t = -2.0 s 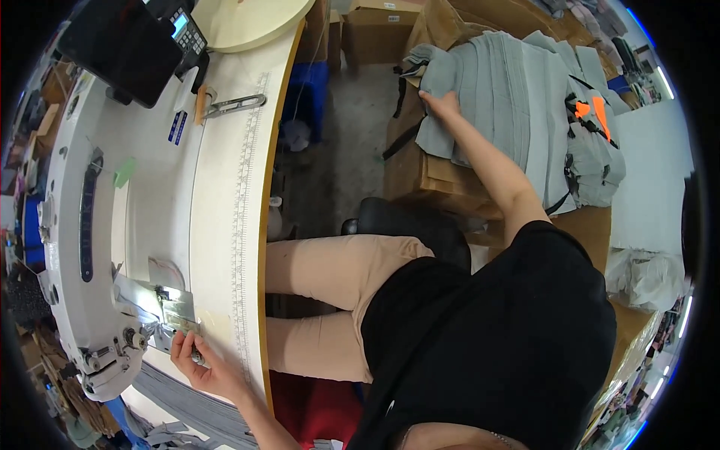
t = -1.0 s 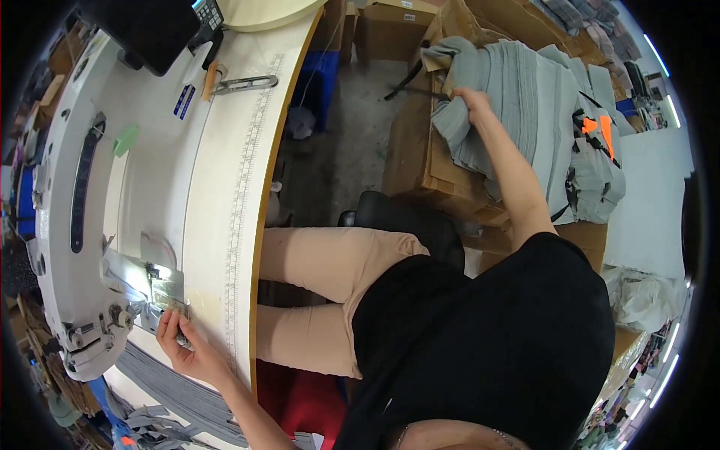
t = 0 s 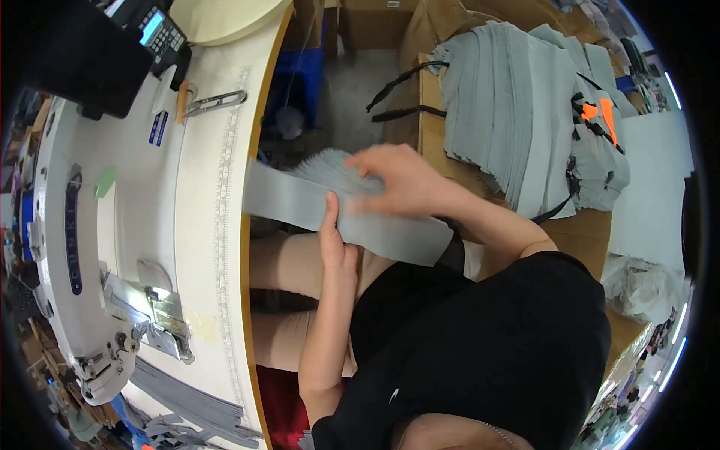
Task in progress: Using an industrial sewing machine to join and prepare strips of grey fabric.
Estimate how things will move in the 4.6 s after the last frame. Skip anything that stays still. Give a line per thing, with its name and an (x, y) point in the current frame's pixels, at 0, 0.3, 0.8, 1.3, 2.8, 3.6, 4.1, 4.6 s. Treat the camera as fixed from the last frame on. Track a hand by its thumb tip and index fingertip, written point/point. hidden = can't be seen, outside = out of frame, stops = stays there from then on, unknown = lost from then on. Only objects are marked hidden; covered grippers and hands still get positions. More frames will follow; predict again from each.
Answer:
stack of wide light grey fabric panels: (351, 202) (349, 206) (353, 210) (340, 207) (338, 251) (330, 220) (311, 212) (289, 221)
blue and tan scrap piece: (377, 117) (346, 142) (361, 150) (348, 138) hidden hidden hidden hidden
left hand: (331, 191)/(343, 183) (321, 214)/(337, 198) (325, 218)/(346, 205) unknown
right hand: (362, 199)/(356, 157) (354, 155)/(352, 177) (351, 170)/(361, 177) (344, 144)/(340, 162) (227, 155)/(218, 141) (316, 160)/(320, 174) (372, 236)/(305, 159) (360, 250)/(291, 165)

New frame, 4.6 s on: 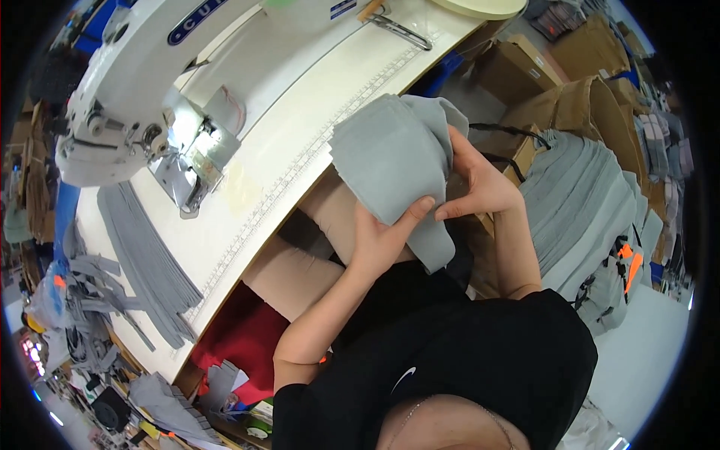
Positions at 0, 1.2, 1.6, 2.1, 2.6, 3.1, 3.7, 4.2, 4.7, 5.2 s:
stack of wide light grey fabric panels: (399, 157) (343, 165) (388, 142) (411, 129) (399, 120) (308, 133) (329, 101) (341, 95) (340, 65) (340, 65)
wide light grey fabric panel: hidden hidden hidden hidden hidden hidden hidden (318, 93) (281, 147) (247, 199)
left hand: (430, 201)/(415, 177) (293, 209)/(237, 157) (318, 234)/(373, 176) (323, 234)/(386, 161) (388, 230)/(363, 164) (210, 166)/(246, 103) (259, 68)/(202, 64) (263, 112)/(237, 91) (237, 140)/(243, 131) (223, 213)/(226, 202)
right hand: (437, 221)/(426, 121) (394, 212)/(360, 105) (429, 43)/(404, 24) (434, 29)/(418, 19) (427, 39)/(410, 32) (329, 152)/(303, 103) (267, 60)/(259, 15) (294, 66)/(291, 59) (312, 179)/(295, 162) (274, 166)/(256, 126)

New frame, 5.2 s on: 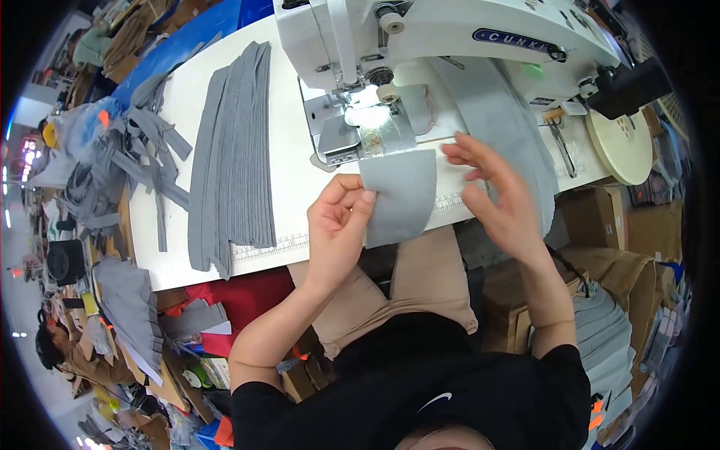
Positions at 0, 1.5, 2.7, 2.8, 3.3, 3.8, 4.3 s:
wide light grey fabric panel: (399, 197) (319, 241) (409, 248) (411, 247) (407, 201) (413, 233) (418, 226)
grey zipper with metal sliders: hidden (245, 143) (392, 229) (392, 225) (394, 298) (396, 219) (395, 217)
left hand: (369, 192)/(375, 184) (249, 142)/(271, 131) (394, 214)/(386, 215) (392, 212)/(389, 213) (368, 174)/(372, 176) (383, 192)/(387, 179) (386, 187)/(386, 171)
right hand: (450, 191)/(451, 147) (315, 231)/(315, 217) (406, 213)/(409, 195) (407, 213)/(412, 197) (416, 332)/(418, 327) (406, 201)/(413, 203) (404, 184)/(416, 185)

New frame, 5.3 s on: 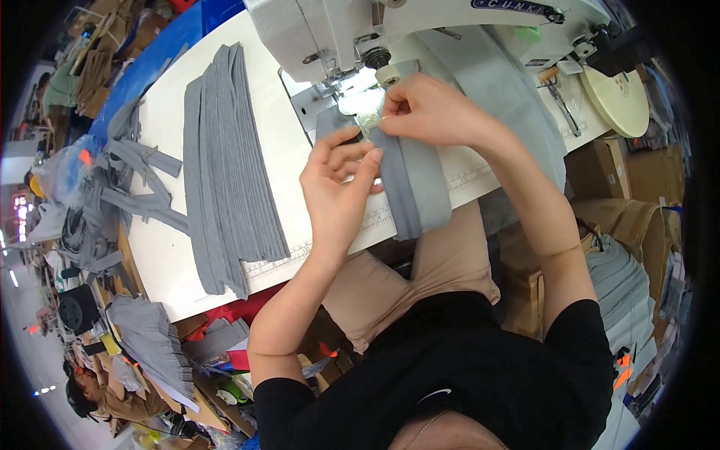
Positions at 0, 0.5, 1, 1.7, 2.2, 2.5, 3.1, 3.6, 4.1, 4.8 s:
wide light grey fabric panel: (430, 186) (418, 179) (431, 170) (425, 174) (403, 132) stops
grey zipper with metal sliders: (397, 186) (386, 182) (401, 171) (398, 177) (374, 128) stops
narrow grey fabric strip: hidden hidden hidden hidden (208, 185) (204, 182) (352, 200) (382, 198) (387, 211) (389, 212)
left hand: (375, 151)/(363, 141) (312, 100)/(317, 75) (289, 26)/(266, 15) (201, 148)/(188, 149) (203, 160)/(185, 157) (190, 145)/(193, 150) (306, 135)/(318, 139) (357, 165)/(360, 171) (361, 148)/(366, 146) (337, 149)/(339, 128)
right hand: (388, 131)/(395, 124) (363, 112)/(378, 106) (355, 99)/(365, 87) (365, 97)/(377, 85) (388, 131)/(389, 99) (327, 186)/(335, 151) (416, 244)/(420, 231) (379, 174)/(386, 161) (377, 178)/(381, 177) (358, 142)/(374, 134)

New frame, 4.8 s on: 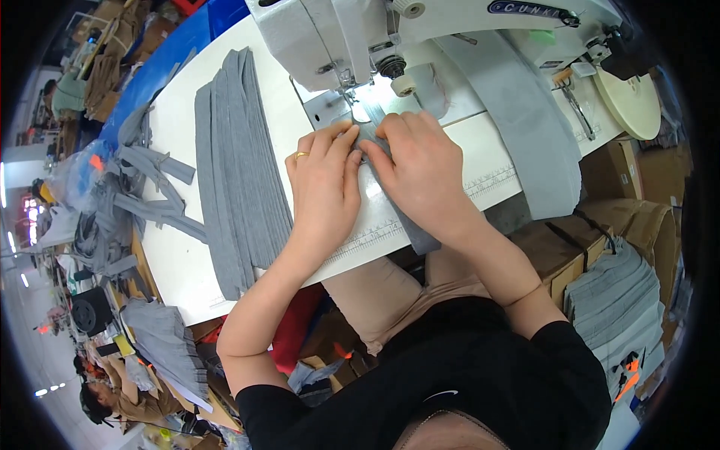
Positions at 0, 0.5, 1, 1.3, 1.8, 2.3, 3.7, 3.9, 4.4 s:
wide light grey fabric panel: (405, 109) (399, 109) (428, 222) (428, 223) (412, 112) (428, 225) (431, 181) stops
grey zipper with metal sliders: (378, 115) (378, 118) (378, 123) (376, 118) (374, 116) (374, 116) (401, 182) (401, 181) (417, 199)
narrow grey fabric strip: (405, 219) (398, 209) (398, 207) (398, 208) (395, 214) (393, 208) (363, 198) (367, 206) (374, 222)
left hand: (353, 156)/(354, 134) (354, 163)/(358, 135) (347, 146)/(350, 128) (343, 123)/(338, 116) (344, 113)/(340, 124) (340, 112)/(332, 113) (357, 181)/(369, 189) (358, 211)/(368, 206) (368, 255)/(379, 244)
right hand: (373, 149)/(390, 141) (381, 150)/(388, 141) (380, 143)/(393, 138) (380, 138)/(390, 133) (381, 145)/(387, 139) (377, 140)/(392, 138) (433, 235)/(444, 230) (420, 254)/(432, 249) (438, 270)/(453, 276)

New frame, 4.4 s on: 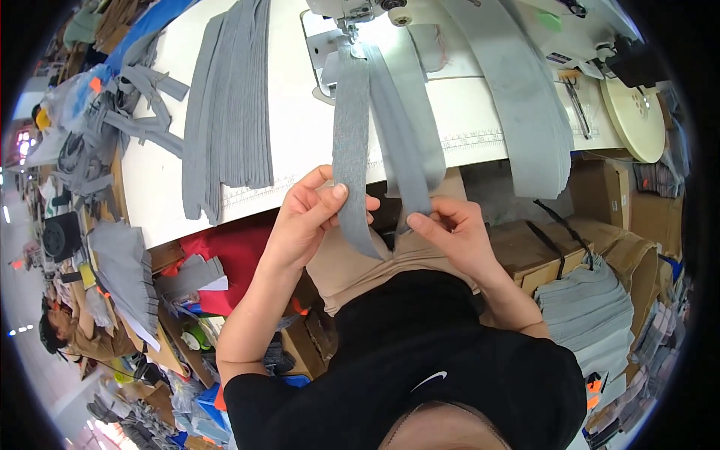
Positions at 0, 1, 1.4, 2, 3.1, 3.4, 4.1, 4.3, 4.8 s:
wide light grey fabric panel: (421, 129) (428, 165) (434, 194) (431, 191) (419, 147) (418, 147) (415, 125) (416, 118) (408, 94)
grey zipper with metal sliders: (399, 141) (401, 168) (403, 185) (399, 183) (390, 163) (390, 165) (387, 145) (387, 138) (379, 110)
narrow grey fabric strip: (351, 152) (378, 168) (379, 192) (350, 164) (363, 133) (367, 128) (364, 134) (361, 134) (354, 116)
left hand: (338, 183)/(352, 177) (395, 233)/(403, 231) (412, 251)/(412, 248) (358, 195)/(386, 196) (334, 87)/(339, 78) (342, 83)/(347, 77) (343, 87)/(345, 77) stops
right hand: (410, 219)/(425, 231) (415, 255)/(422, 256) (425, 279)/(437, 271) (433, 286)/(428, 280) (425, 283)/(416, 276) (422, 280)/(413, 274) (412, 253)/(406, 248) (410, 238)/(404, 231) (396, 183)/(395, 173)

